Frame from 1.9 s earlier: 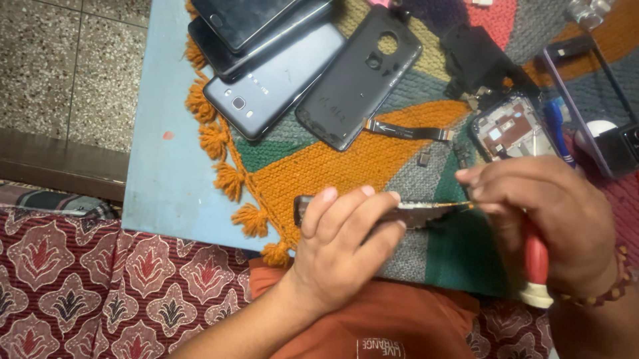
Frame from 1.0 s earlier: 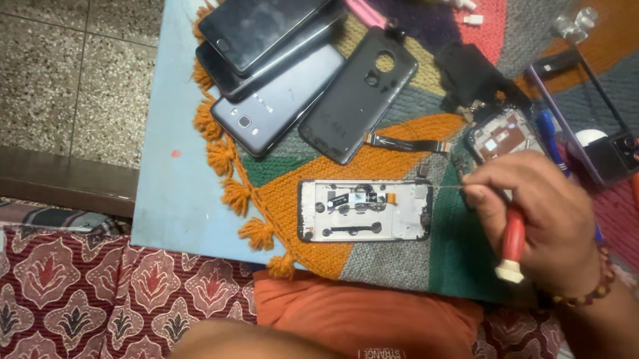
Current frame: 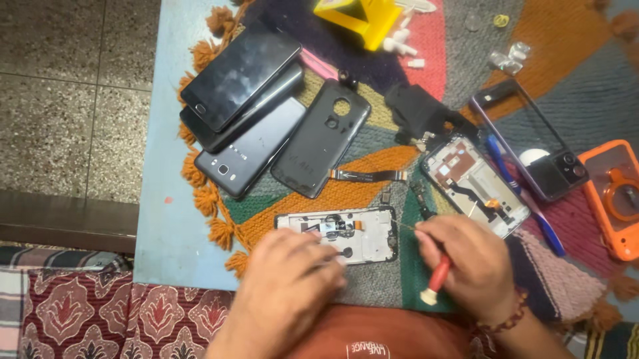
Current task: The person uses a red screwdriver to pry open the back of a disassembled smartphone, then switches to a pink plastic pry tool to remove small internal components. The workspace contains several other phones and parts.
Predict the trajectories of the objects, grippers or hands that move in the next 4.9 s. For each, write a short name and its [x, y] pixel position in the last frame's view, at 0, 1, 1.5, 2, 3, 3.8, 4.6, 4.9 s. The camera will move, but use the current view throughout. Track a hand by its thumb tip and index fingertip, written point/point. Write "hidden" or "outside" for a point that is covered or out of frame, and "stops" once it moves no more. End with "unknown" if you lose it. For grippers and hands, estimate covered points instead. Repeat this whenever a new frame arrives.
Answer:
opened phone frame with white interior: [336, 236] [336, 236] [337, 237] [344, 240] [385, 259] [372, 256] [362, 254] [362, 254]
red screwdriver: [440, 271] [347, 225] [363, 224] [491, 236] [478, 249] [401, 182] [409, 196] [409, 196]
thin gold button strip: [407, 226] [344, 210] [314, 203] stops
pink utility knife: [318, 65] [318, 65] [318, 65] [318, 65] [318, 65] [318, 65] [329, 40] [333, 30]
left hand: [339, 286]/[343, 267] [278, 255]/[268, 236] [300, 271]/[285, 239] [314, 280]/[292, 222] [357, 315]/[375, 297] [380, 287]/[412, 263] [392, 301]/[403, 240] [395, 300]/[406, 243]
right hand: [417, 238]/[424, 225] [332, 198]/[330, 184] [362, 204]/[342, 189] [459, 204]/[448, 187] [438, 228]/[418, 222] [411, 192]/[434, 188] unknown

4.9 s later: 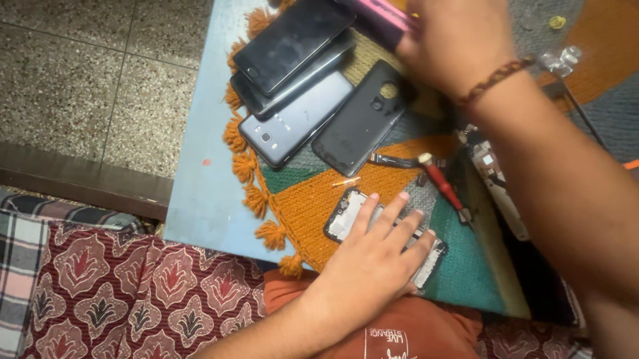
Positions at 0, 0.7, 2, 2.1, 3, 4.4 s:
opened phone frame with white interior: [385, 239] [381, 239] [381, 239] [381, 239] [381, 239] [373, 243]
pink utility knife: [389, 12] [624, 23] [546, 256] [539, 257] [531, 267] [472, 310]
black earbud: hidden [559, 51] [277, 192] [222, 186] [223, 180] [223, 180]
left hand: [411, 289]/[430, 234] outside/[558, 336] [274, 203]/[275, 169] [230, 197]/[220, 167] [230, 199]/[195, 162] [380, 282]/[383, 214]
right hand: [405, 25]/[408, 14] [618, 37]/[594, 59] [559, 263]/[521, 245] [559, 258]/[515, 241] [551, 278]/[534, 270] [437, 281]/[448, 279]

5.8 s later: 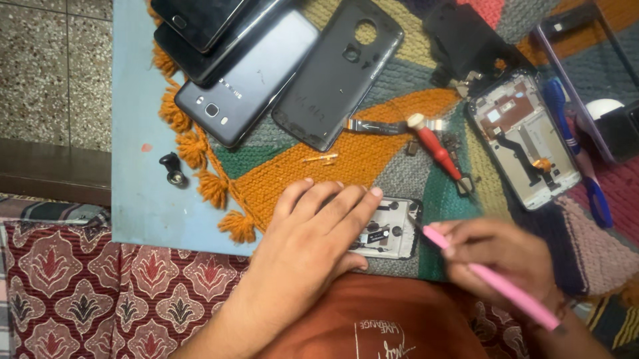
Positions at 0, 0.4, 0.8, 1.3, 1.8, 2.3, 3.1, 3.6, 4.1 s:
pink utility knife: [491, 277] [456, 287] [454, 289] [474, 290] [500, 270] [489, 285] [505, 278] [501, 278] [496, 274]
left hand: [362, 264]/[376, 192] [362, 264]/[376, 191] [363, 265]/[374, 189] [363, 265]/[372, 188] [361, 265]/[372, 188] [357, 265]/[375, 190] [360, 264]/[374, 187] [363, 267]/[373, 187] [390, 273]/[371, 188]
right hand: [444, 264]/[449, 253] [432, 276]/[429, 264] [430, 277]/[426, 267] [446, 278]/[442, 263] [455, 262]/[460, 255] [448, 275]/[452, 264] [458, 249]/[471, 244] [455, 245]/[471, 240] [448, 238]/[463, 236]

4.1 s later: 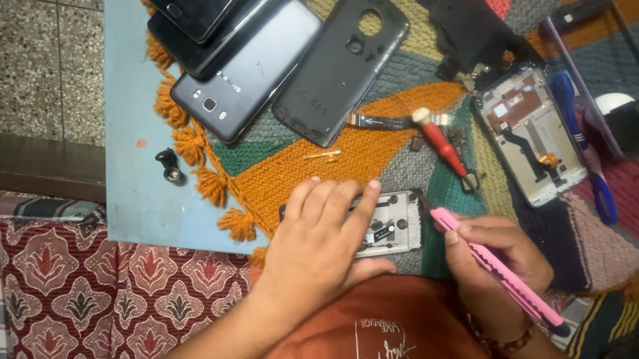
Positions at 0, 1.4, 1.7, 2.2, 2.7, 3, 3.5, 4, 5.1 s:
pink utility knife: [498, 270] [523, 245] [526, 247] [528, 249] [527, 244] [525, 238] [555, 261] [430, 207] [418, 181]
left hand: [392, 270]/[374, 185] [395, 273]/[371, 195] [395, 274]/[371, 195] [394, 275]/[371, 197] [396, 276]/[371, 199] [395, 277]/[373, 198] [393, 264]/[368, 188] [393, 256]/[369, 183] [382, 253]/[361, 185]
right hand: [450, 234]/[465, 232] [480, 230]/[485, 227] [480, 233]/[486, 234] [484, 235]/[491, 234] [487, 236]/[494, 233] [488, 230]/[491, 230] [531, 228]/[495, 251] [409, 207]/[419, 185] [396, 200]/[404, 192]

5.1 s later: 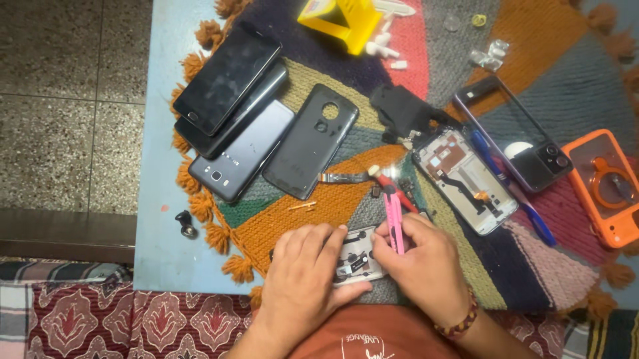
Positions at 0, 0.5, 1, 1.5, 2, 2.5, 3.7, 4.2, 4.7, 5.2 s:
pink utility knife: [393, 221] [424, 240] [454, 244] [437, 227] [350, 190] [451, 188] [478, 302] [401, 308] [391, 307] [384, 305]
small round black component: hidden hidden [415, 245] [392, 229] [362, 222] [329, 215] stops
left hand: [367, 287]/[342, 228] [370, 291]/[345, 228] [377, 293]/[360, 225] [333, 298]/[305, 239] [319, 309]/[284, 245] [318, 295]/[295, 244] [333, 299]/[313, 248] [335, 295]/[324, 260] stops
right hand: [377, 239]/[383, 232] [399, 244]/[400, 242] [428, 246]/[423, 237] [406, 232]/[403, 224] [341, 211]/[343, 206] [430, 207]/[431, 215] [433, 283]/[442, 277] [380, 299]/[376, 289] [370, 298]/[369, 290] [366, 296]/[363, 289]

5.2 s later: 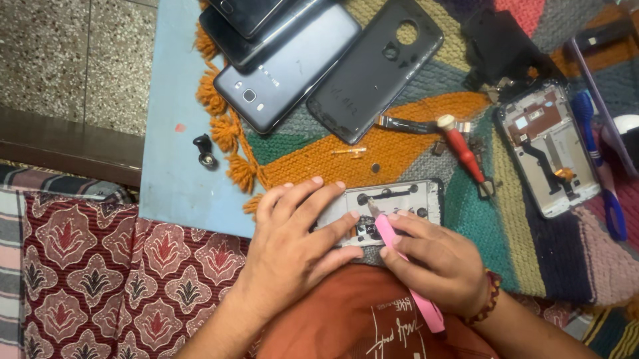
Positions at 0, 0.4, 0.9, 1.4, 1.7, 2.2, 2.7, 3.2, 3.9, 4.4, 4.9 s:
pink utility knife: [408, 272] [412, 266] [421, 280] [415, 278] [411, 276] [409, 270] [480, 217] [480, 183] [388, 221] [358, 223] [351, 213]
left hand: [358, 253]/[351, 218] [358, 252]/[352, 219] [359, 253]/[351, 217] [360, 254]/[351, 215] [360, 255]/[349, 219] [359, 252]/[347, 219] [360, 254]/[347, 217] [358, 252]/[350, 210] [356, 253]/[347, 206] [354, 253]/[341, 207] [354, 252]/[332, 216]
right hand: [389, 260]/[388, 252] [393, 251]/[395, 242] [397, 257]/[402, 255] [385, 256]/[391, 256] [386, 256]/[389, 255] [392, 255]/[388, 249] [425, 211]/[435, 205] [439, 191]/[438, 182] [390, 216]/[389, 195] [383, 218]/[380, 210] [376, 215]/[382, 204]

